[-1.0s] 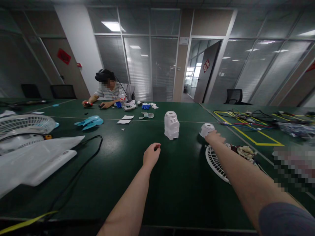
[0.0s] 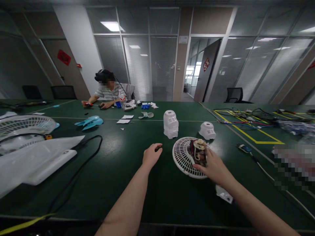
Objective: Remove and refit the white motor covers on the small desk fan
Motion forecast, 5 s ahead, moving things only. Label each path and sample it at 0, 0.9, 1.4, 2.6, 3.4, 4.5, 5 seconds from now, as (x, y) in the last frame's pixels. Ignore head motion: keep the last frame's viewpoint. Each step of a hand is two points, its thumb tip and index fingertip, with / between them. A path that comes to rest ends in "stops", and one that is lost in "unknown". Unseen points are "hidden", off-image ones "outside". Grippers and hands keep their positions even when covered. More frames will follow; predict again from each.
small white desk fan head with motor: (192, 156) (172, 151) (172, 150) (168, 154) (169, 154) (186, 158) (230, 163)
white vented motor cover: (170, 119) (168, 117) (171, 115) (176, 142) (176, 143) (193, 146) (241, 153)
left hand: (161, 148)/(162, 144) (159, 142)/(154, 140) (159, 142)/(154, 140) (161, 145)/(155, 143) (161, 144)/(156, 144) (155, 145)/(156, 146) (157, 147)/(158, 147)
right hand: (194, 163)/(202, 146) (166, 124)/(174, 117) (170, 122)/(176, 117) (175, 154)/(184, 136) (175, 156)/(182, 137) (195, 159)/(205, 138) (236, 164)/(259, 149)

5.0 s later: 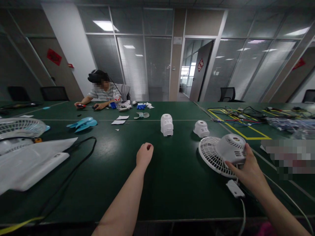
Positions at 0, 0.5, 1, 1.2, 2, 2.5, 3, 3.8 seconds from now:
small white desk fan head with motor: (220, 157) (222, 153) (222, 153) (222, 153) (210, 158) (169, 151) (167, 150) (167, 148)
white vented motor cover: (232, 149) (216, 115) (202, 124) stops
white vented motor cover: (166, 121) (166, 121) (166, 121) (166, 121) (166, 121) (166, 121) (166, 121) (173, 113)
left hand: (152, 146)/(153, 146) (153, 147)/(153, 146) (153, 145)/(153, 146) (153, 146)/(153, 145) (156, 149)/(155, 147) (154, 143)/(149, 142) (155, 142)/(151, 141) (154, 142)/(152, 140)
right hand: (226, 159)/(247, 144) (214, 127)/(230, 112) (201, 126)/(210, 120) (196, 128)/(205, 119) (195, 160)/(205, 143) (174, 144)/(174, 141) (165, 125)/(170, 115) (171, 119)/(181, 107)

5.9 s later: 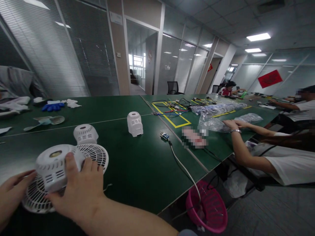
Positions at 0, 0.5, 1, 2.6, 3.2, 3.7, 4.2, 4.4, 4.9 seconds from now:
small white desk fan head with motor: hidden hidden (65, 177) (136, 158) (136, 158) (94, 170) (59, 175) stops
white vented motor cover: (59, 167) (68, 161) (75, 156) (128, 114) stops
white vented motor cover: (86, 135) (86, 135) (86, 135) (86, 135) (86, 135) (86, 135) (86, 135) (86, 135) (93, 120)

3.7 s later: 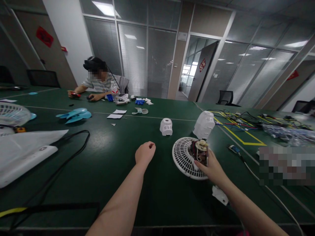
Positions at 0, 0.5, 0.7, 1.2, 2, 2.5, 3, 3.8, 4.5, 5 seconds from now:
small white desk fan head with motor: (193, 157) (167, 150) (167, 150) (167, 149) (164, 153) (164, 153) (165, 153) (173, 155) (229, 160) (229, 160)
white vented motor cover: (166, 127) (166, 127) (166, 127) (176, 118) (172, 141) (171, 142) (172, 143) (180, 143) (239, 144) (213, 113)
left hand: (154, 145)/(155, 145) (152, 140)/(149, 137) (152, 140)/(150, 138) (152, 139)/(150, 140) (153, 141)/(150, 140) (154, 141)/(151, 139) (154, 141)/(150, 139) (151, 142)/(151, 143) (153, 144)/(152, 145) (153, 144)/(153, 144)

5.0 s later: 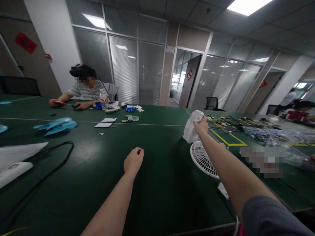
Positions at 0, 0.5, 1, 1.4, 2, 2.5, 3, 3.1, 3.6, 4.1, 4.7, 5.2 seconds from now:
small white desk fan head with motor: (207, 159) (207, 159) (207, 159) (208, 159) (158, 164) (154, 161) (155, 159) (154, 159) (156, 159) (156, 159) (154, 161) (154, 163)
white vented motor cover: (189, 137) (162, 141) (148, 141) (148, 141) (148, 141) (148, 141) (148, 141) (145, 134) (152, 135) (156, 136) stops
white vented motor cover: (191, 131) (163, 133) (149, 132) (149, 132) (149, 132) (149, 132) (149, 132) (149, 128) (153, 128) (157, 129) stops
white vented motor cover: (193, 125) (164, 126) (152, 125) (152, 125) (152, 125) (152, 125) (152, 125) (152, 122) (155, 121) (158, 121) stops
white vented motor cover: (197, 118) (166, 119) (154, 117) (154, 117) (154, 117) (154, 117) (152, 116) (154, 115) (155, 114) (158, 114) (156, 144) (159, 152)
left hand: (143, 151)/(143, 151) (142, 150)/(142, 150) (142, 150)/(142, 150) (143, 151)/(143, 151) (142, 149)/(143, 149) (138, 147)/(138, 146) (138, 148)/(139, 145) (139, 148)/(141, 144) (141, 147)/(144, 144) stops
right hand: (194, 122)/(205, 115) (163, 129)/(174, 118) (184, 144)/(194, 130) (211, 164)/(217, 156) (159, 174)/(163, 157) (169, 137)/(166, 135) (149, 120)/(158, 109) (152, 120)/(161, 109) (155, 119)/(163, 109) (156, 118)/(164, 109) (159, 152)/(168, 134) (156, 164)/(161, 144)

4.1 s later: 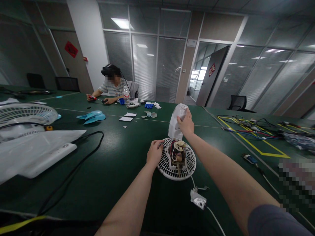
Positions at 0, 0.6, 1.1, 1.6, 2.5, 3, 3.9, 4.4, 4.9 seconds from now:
small white desk fan head with motor: (176, 158) (175, 160) (174, 162) (173, 161) (174, 161) (177, 162) (241, 173) (245, 172) (245, 172)
white vented motor cover: (182, 112) (184, 144) (185, 152) (184, 152) (183, 152) (188, 152) (258, 166) (219, 128) (214, 136)
right hand: (179, 117)/(187, 108) (184, 152)/(194, 134) (179, 164)/(186, 145) (181, 167)/(183, 148) (186, 168)/(182, 153) (183, 168)/(195, 147) (254, 176)/(278, 164) (219, 136)/(234, 124) (209, 136)/(220, 130)

